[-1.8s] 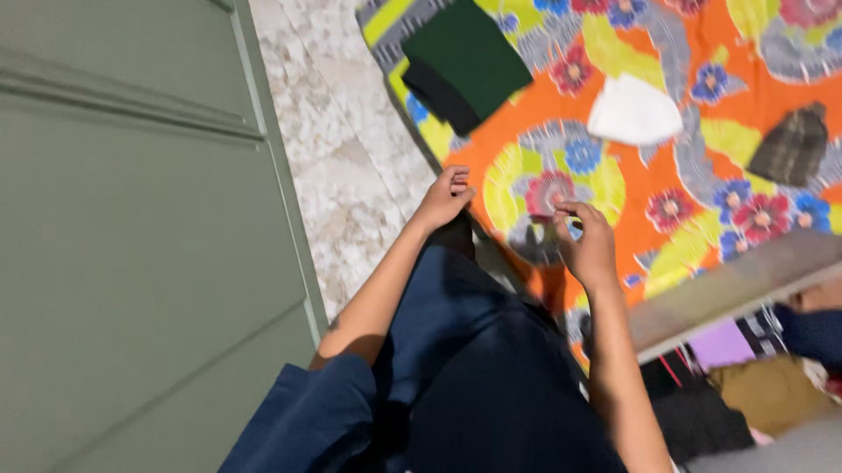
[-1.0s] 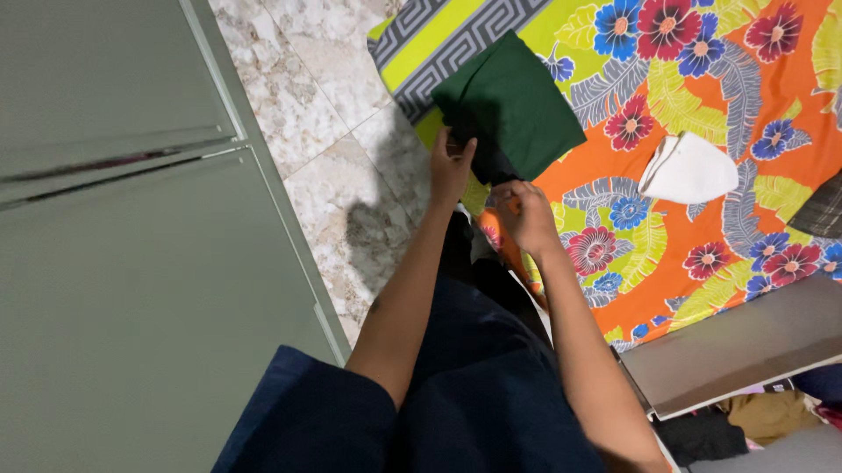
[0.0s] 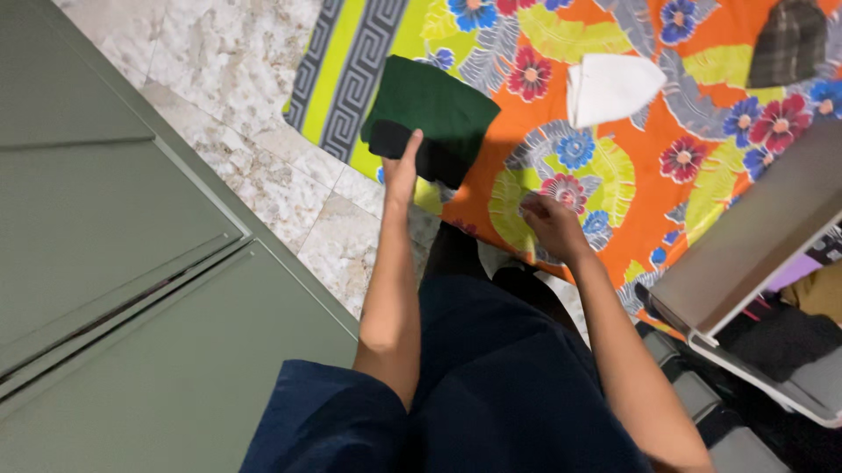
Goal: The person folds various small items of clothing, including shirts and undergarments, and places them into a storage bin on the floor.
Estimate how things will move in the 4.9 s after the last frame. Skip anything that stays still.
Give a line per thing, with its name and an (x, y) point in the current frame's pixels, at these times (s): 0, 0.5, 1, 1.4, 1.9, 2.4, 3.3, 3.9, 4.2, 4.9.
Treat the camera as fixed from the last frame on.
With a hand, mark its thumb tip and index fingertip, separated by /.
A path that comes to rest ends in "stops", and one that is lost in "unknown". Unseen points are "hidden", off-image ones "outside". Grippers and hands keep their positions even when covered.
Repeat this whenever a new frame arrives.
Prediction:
dark green folded shorts: (429, 118) (708, 231) (661, 234) (582, 215) (608, 283) (804, 378) (546, 205) stops
light grey briefs: hidden (628, 191) (600, 185) (454, 126) (447, 99) (447, 99) (519, 127) (492, 121) (504, 132) (540, 135)
left hand: (418, 133)/(410, 128) (613, 259)/(657, 223) (565, 248)/(588, 197) (420, 149)/(418, 139) (479, 197)/(497, 196) (654, 294)/(654, 270) (478, 154)/(455, 148) (460, 171)/(452, 137) (491, 182)/(496, 152) (407, 127)/(405, 106)
right hand: (526, 215)/(527, 205) (677, 198)/(630, 198) (625, 231)/(600, 197) (605, 231)/(587, 194) (633, 302)/(630, 244) (707, 337)/(689, 322) (614, 244)/(605, 237) (522, 193)/(523, 175) (514, 183)/(521, 159) (644, 158)/(667, 122)

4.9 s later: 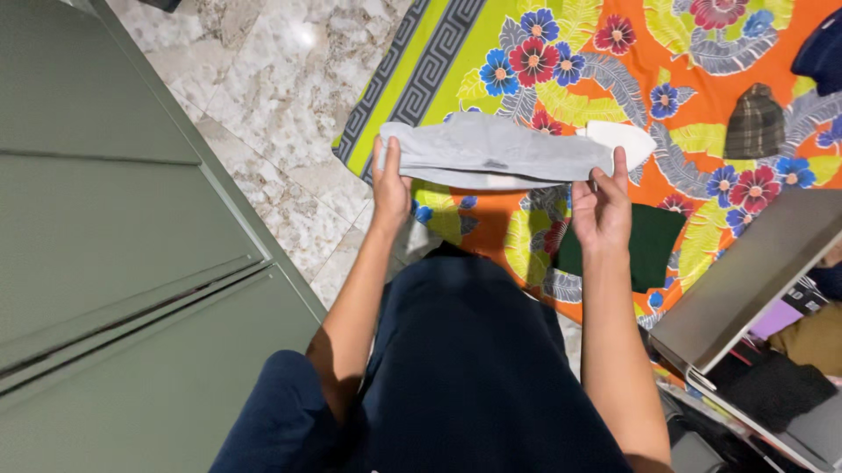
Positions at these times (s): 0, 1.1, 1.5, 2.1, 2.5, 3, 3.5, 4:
light grey briefs: (497, 148) (463, 55) (433, 108) (419, 130) (402, 169) (417, 174) (418, 161) (416, 162)
left hand: (391, 141)/(392, 126) (388, 39)/(378, 33) (361, 126)/(359, 116) (333, 150)/(329, 142) (346, 151)/(341, 149) (424, 108)/(417, 58) (427, 87)/(429, 73) (391, 172)/(388, 158)
right hand: (595, 175)/(618, 147) (573, 112)/(576, 100) (468, 203)/(484, 187) (463, 208)/(473, 203) (459, 199)/(463, 198) (466, 119)/(470, 105) (459, 96)/(464, 81) (434, 190)/(436, 187)

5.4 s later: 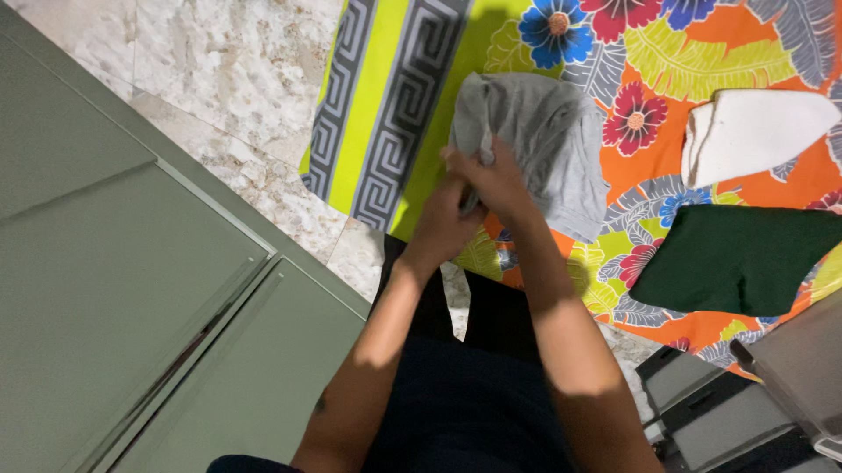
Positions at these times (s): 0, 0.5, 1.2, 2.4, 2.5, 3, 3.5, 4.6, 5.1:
light grey briefs: (533, 147) (532, 135) (542, 150) (542, 161) (541, 160) (469, 162) (469, 162) (557, 313) (660, 431)
left hand: (486, 199)/(483, 169) (539, 215)/(541, 168) (533, 201)/(543, 176) (566, 243)/(541, 239) (556, 239)/(536, 222) (450, 207)/(438, 183) (436, 195)/(431, 192) (509, 243)/(516, 223) (674, 388)/(668, 375)
right hand: (452, 153)/(465, 147) (551, 137)/(554, 135) (560, 92)/(567, 82) (612, 136)/(621, 145) (616, 133)/(623, 150) (471, 103)/(484, 108) (496, 143)/(517, 132) (599, 366)/(606, 337) outside/(665, 448)

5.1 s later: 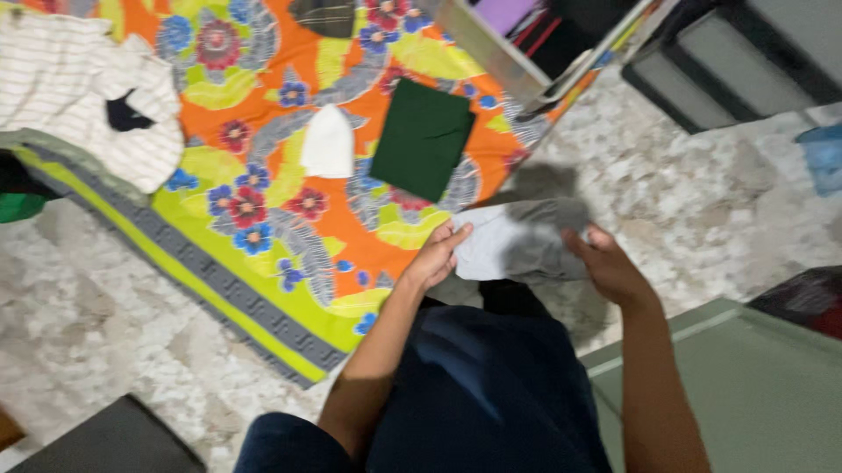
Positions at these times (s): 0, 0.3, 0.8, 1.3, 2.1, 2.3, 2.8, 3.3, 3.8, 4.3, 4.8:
light grey briefs: (520, 240) (597, 174) (607, 71) outside outside outside (582, 14) (463, 201) (424, 230) (391, 214) (368, 214)
left hand: (469, 228)/(476, 220) (551, 169)/(553, 159) (563, 74)/(558, 71) (576, 22)/(557, 14) outside outside (595, 68)/(531, 92) (479, 200)/(425, 211) (423, 232)/(413, 229) (357, 256)/(350, 259) (340, 280)/(336, 283)
right hand: (565, 235)/(557, 230) (653, 170)/(640, 160) (666, 51)/(660, 40) outside outside outside (586, 1)/outside (484, 207)/(453, 196) (435, 225)/(411, 225) (365, 189)/(343, 164) (349, 147)/(331, 143)

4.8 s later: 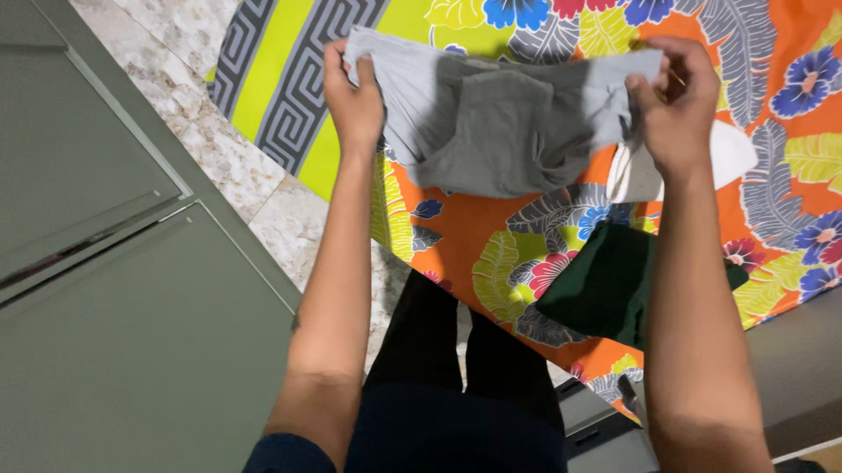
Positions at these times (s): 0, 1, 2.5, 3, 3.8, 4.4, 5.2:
light grey briefs: (500, 121) (505, 99) (503, 103) (506, 119) (532, 117) (545, 119) (497, 127)
left hand: (364, 57)/(356, 48) (461, 107)/(446, 83) (504, 109)/(473, 85) (464, 152)/(443, 131) (450, 130)/(440, 92) (517, 126)/(521, 84) (449, 106)/(429, 77)
right hand: (630, 85)/(649, 53) (591, 29)/(603, 28) (538, 127)/(542, 109) (543, 160)/(559, 155) (460, 168)/(477, 113) (600, 113)/(606, 94) (463, 173)/(453, 124)

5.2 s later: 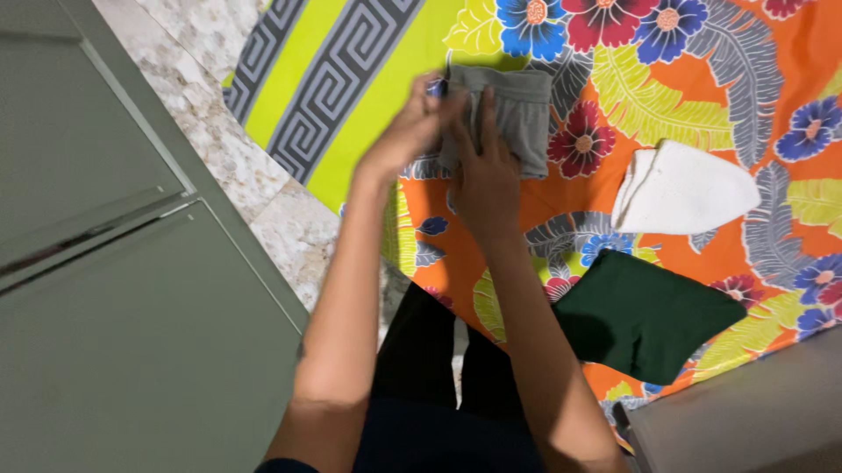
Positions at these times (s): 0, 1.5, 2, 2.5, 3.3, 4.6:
light grey briefs: (500, 121) outside outside outside outside outside
left hand: (451, 97)/(433, 69) outside/(742, 425) outside outside outside outside
right hand: (463, 167)/(455, 115) outside/(733, 436) outside outside outside outside

